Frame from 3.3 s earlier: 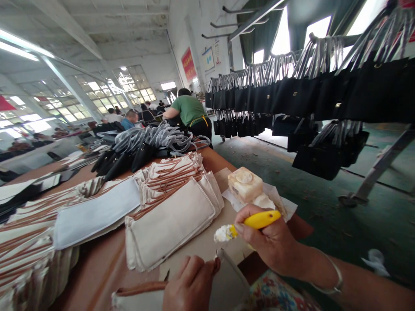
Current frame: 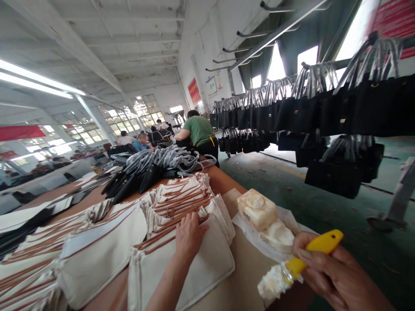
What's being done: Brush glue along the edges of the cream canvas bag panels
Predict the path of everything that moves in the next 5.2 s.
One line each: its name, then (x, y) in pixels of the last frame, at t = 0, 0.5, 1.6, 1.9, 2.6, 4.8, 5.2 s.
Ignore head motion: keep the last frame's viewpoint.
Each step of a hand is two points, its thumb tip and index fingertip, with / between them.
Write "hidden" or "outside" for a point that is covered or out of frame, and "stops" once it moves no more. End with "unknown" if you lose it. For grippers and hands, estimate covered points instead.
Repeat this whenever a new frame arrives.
yellow-handled glue brush: (301, 263) (299, 265) (300, 268) (299, 267) (264, 248) (317, 229) (269, 230)
cream canvas bag panel: (187, 266) (190, 269) (191, 281) (190, 285) outside outside (209, 301)
left hand: (203, 225)/(199, 219) (203, 233)/(206, 232) (206, 245)/(208, 249) (205, 245)/(203, 257) (226, 265)/(225, 281) unknown
right hand: (303, 246)/(298, 259) (298, 246)/(293, 259) (301, 250)/(298, 264) (298, 249)/(298, 262) (262, 240)/(262, 245) (318, 216)/(322, 223) (271, 219)/(274, 226)

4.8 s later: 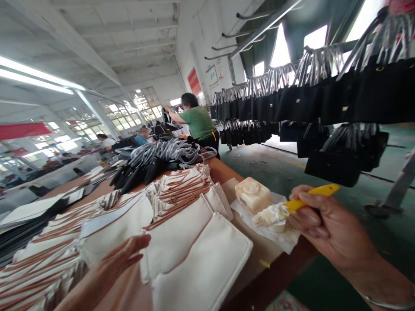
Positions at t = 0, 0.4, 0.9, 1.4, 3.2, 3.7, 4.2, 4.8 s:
yellow-handled glue brush: (295, 205) (258, 209) (247, 212) (253, 210) hidden hidden (266, 225) (276, 229)
cream canvas bag panel: (204, 270) (205, 264) (219, 262) (218, 267) (118, 281) (106, 242) stops
cream canvas bag panel: (176, 236) (176, 236) (176, 236) (176, 236) (176, 236) (176, 236) (182, 231) (185, 239)
right hand: (297, 194)/(300, 199) (259, 199)/(262, 206) (246, 202)/(249, 209) (250, 204)/(252, 211) unknown

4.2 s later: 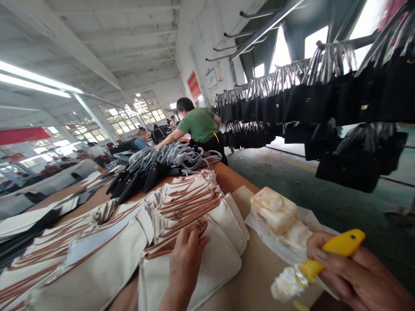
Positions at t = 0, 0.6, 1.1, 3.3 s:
yellow-handled glue brush: (316, 265) (349, 283) (310, 245) (368, 241)
cream canvas bag panel: (193, 266) (197, 275) (232, 301) outside
left hand: (204, 239)/(202, 229) (217, 233)/(215, 230) (237, 257)/(237, 262) (196, 281)/(195, 285)
right hand: (315, 250)/(312, 250) (351, 261)/(340, 277) (315, 232)/(312, 241) (366, 223)/(388, 245)

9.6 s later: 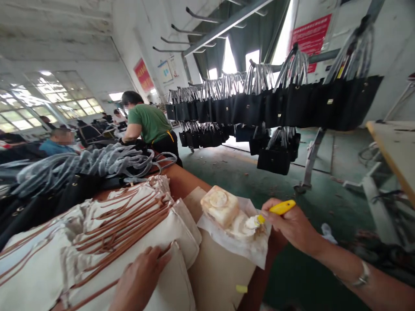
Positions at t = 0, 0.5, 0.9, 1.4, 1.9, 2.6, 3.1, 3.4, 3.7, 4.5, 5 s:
yellow-handled glue brush: (270, 215) (257, 222) (261, 227) (244, 210) (250, 219) (222, 230) (216, 241) (218, 229) (221, 243) (240, 207) (221, 236)
cream canvas bag panel: (139, 289) (148, 270) (148, 270) (148, 270) (139, 288) outside outside outside outside outside outside
glue container on plastic sheet: (220, 206) (220, 206) (219, 201) (211, 194) (213, 197) stops
left hand: (164, 255)/(161, 265) (179, 247)/(176, 235) (231, 222)/(222, 195) (205, 207)/(200, 191) (159, 252)/(159, 248) (181, 264)/(185, 265) (190, 281)/(195, 274) (192, 308)/(196, 298) outside/(197, 309) unknown
right hand: (263, 212)/(264, 219) (253, 227)/(253, 231) (253, 229)/(252, 232) (240, 213)/(239, 217) (247, 222)/(245, 224) (222, 221)/(225, 226) (213, 232)/(216, 238) (215, 224)/(216, 227) (214, 232)/(217, 233) (242, 196)/(252, 208) (220, 224)/(227, 228)

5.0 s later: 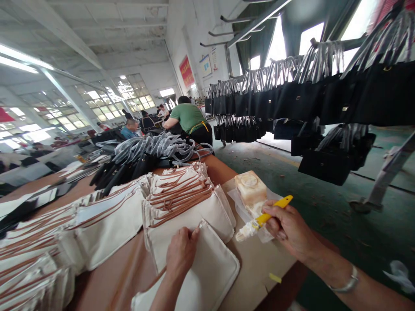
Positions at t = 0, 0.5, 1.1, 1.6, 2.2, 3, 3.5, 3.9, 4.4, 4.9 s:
yellow-handled glue brush: (263, 219) (237, 220) (251, 214) (251, 226) (254, 238) (263, 232) (269, 228) (288, 232) (301, 233) (305, 231)
cream canvas bag panel: (195, 275) (206, 283) (206, 291) (201, 300) (204, 292) (102, 225) stops
cream canvas bag panel: (185, 220) (185, 220) (185, 220) (185, 220) (185, 220) (185, 220) (191, 225) (201, 235) (203, 240) (205, 244)
left hand: (197, 229)/(195, 238) (219, 246)/(215, 248) (224, 265)/(224, 268) (231, 277)/(232, 282) (199, 290)/(196, 290) (139, 191)/(139, 187) (206, 200)/(202, 200) (209, 214)/(210, 218) (214, 216)/(215, 217) (200, 228)/(199, 228)
right hand: (263, 208)/(270, 214) (235, 212)/(236, 219) (246, 210)/(247, 216) (247, 220)/(250, 225) (248, 226)/(252, 233) unknown

